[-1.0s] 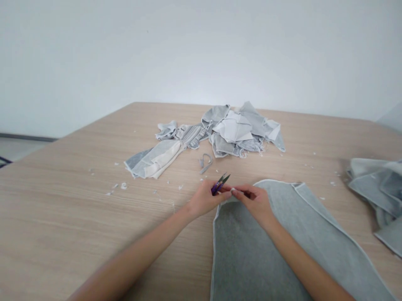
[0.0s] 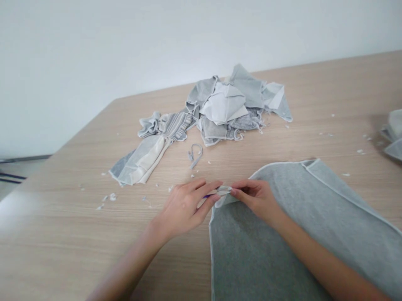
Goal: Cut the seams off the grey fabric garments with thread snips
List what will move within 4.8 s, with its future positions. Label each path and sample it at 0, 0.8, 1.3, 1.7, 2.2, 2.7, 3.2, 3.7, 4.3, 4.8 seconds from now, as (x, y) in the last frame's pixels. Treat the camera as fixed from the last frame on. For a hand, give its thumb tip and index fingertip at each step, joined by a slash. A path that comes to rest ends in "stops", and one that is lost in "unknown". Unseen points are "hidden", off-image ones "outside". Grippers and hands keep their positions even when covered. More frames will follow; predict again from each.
purple thread snips: (214, 194) (221, 195) (220, 195) (219, 196) (216, 198) (223, 193) (221, 194) (209, 198) (214, 199) (213, 200)
grey fabric panel with white seams: (292, 238) (292, 238) (297, 243) (298, 244) (298, 245) (298, 245) (300, 246) stops
left hand: (217, 197)/(221, 184) (222, 202)/(224, 186) (222, 201)/(225, 189) (222, 199)/(226, 189) (222, 200)/(224, 188) (224, 202)/(226, 187) (224, 199)/(227, 189) (224, 193)/(230, 192) (226, 197)/(232, 193) (228, 194)/(233, 195)

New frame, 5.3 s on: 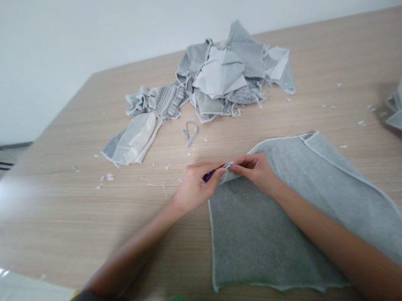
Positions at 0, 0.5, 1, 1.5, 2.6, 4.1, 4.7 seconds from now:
grey fabric panel with white seams: (293, 212) (292, 212) (293, 215) (289, 213) (285, 207) (284, 204) (284, 203)
left hand: (225, 170)/(228, 167) (225, 169)/(230, 167) (221, 167)/(227, 166) (222, 173)/(224, 162) (220, 176)/(222, 162) stops
right hand: (228, 170)/(231, 171) (227, 170)/(231, 171) (227, 170)/(230, 172) (227, 170)/(229, 171) (228, 169)/(227, 169) (229, 168)/(226, 164) (229, 167)/(226, 164)

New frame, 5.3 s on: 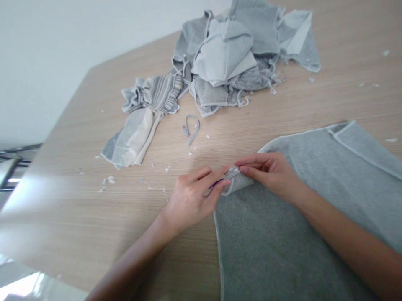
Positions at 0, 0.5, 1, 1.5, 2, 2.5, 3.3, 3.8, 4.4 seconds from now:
purple thread snips: (219, 181) (226, 178) (226, 178) (224, 178) (224, 178) (209, 181) (220, 186) (217, 188) (226, 194)
grey fabric panel with white seams: (309, 221) (311, 223) (311, 222) (311, 222) (311, 223) (312, 222) (314, 229) (315, 245) (286, 252)
left hand: (226, 183)/(229, 169) (226, 185)/(228, 169) (228, 185)/(229, 169) (226, 185)/(229, 172) (226, 182)/(230, 172) (223, 179)/(224, 166) (226, 188)/(226, 172) (232, 190)/(232, 188) (233, 198)/(237, 196)
right hand: (238, 172)/(233, 166) (237, 172)/(232, 167) (237, 172)/(232, 166) (238, 172)/(233, 167) (238, 171)/(233, 167) (238, 171)/(233, 166) (237, 175)/(236, 165) (236, 177)/(240, 165) (126, 203)/(127, 185)

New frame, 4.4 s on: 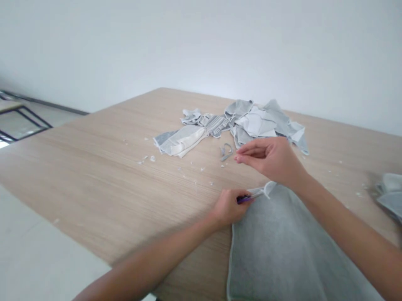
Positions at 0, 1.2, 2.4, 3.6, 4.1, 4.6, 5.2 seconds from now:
grey fabric panel with white seams: (286, 247) (294, 248) (301, 241) (292, 234) (291, 233) stops
left hand: (253, 200)/(254, 203) (252, 199)/(256, 200) (255, 195)/(257, 190) (258, 210)/(258, 200) (259, 211)/(259, 202) (258, 210)/(259, 203) (257, 208)/(259, 204)
right hand: (234, 160)/(235, 154) (296, 176)/(296, 169) (263, 203)/(263, 202) (266, 205)/(267, 206) (266, 204)/(267, 205) stops

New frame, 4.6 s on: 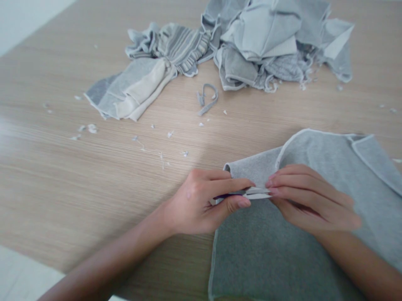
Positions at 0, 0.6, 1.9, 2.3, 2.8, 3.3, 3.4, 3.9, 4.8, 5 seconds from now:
purple thread snips: (236, 193) (237, 192) (133, 128) (144, 133) (180, 175) (163, 268) (173, 274) outside outside outside
grey fabric panel with white seams: (309, 233) (307, 229) (321, 258) (321, 258) (321, 258) (314, 264) (314, 269) outside outside outside
left hand: (252, 205)/(255, 187) (248, 200)/(255, 189) (134, 127)/(139, 119) (148, 134)/(149, 121) (199, 178)/(208, 159) (175, 279)/(196, 250) (183, 288)/(203, 255) outside outside outside
right hand: (267, 189)/(268, 196) (267, 189)/(269, 194) (156, 121)/(152, 99) (315, 133)/(291, 119) outside outside/(214, 296) outside/(215, 298) outside outside outside

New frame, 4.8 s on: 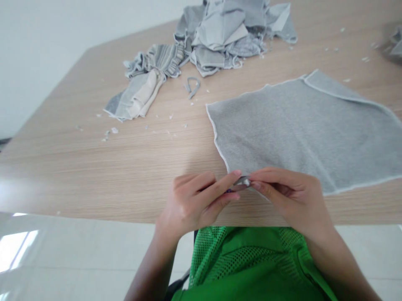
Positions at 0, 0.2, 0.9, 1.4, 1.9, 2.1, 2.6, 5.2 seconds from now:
purple thread snips: (236, 187) (236, 186) (236, 185) (234, 186) (228, 186) (226, 185) (211, 179) hidden
grey fabric panel with white seams: (298, 138) (299, 137) (305, 135) (307, 135) (306, 134) (306, 133) (304, 136) (267, 148)
left hand: (236, 195)/(237, 175) (235, 194)/(236, 174) (236, 194)/(238, 175) (236, 193)/(238, 177) (233, 189)/(238, 176) (233, 186)/(239, 179) (222, 181)/(226, 168) unknown
right hand: (252, 183)/(245, 183) (252, 183)/(247, 183) (255, 185)/(256, 181) (256, 186)/(257, 182) (257, 185)/(258, 180) (255, 184)/(257, 180) (251, 185)/(249, 184) outside

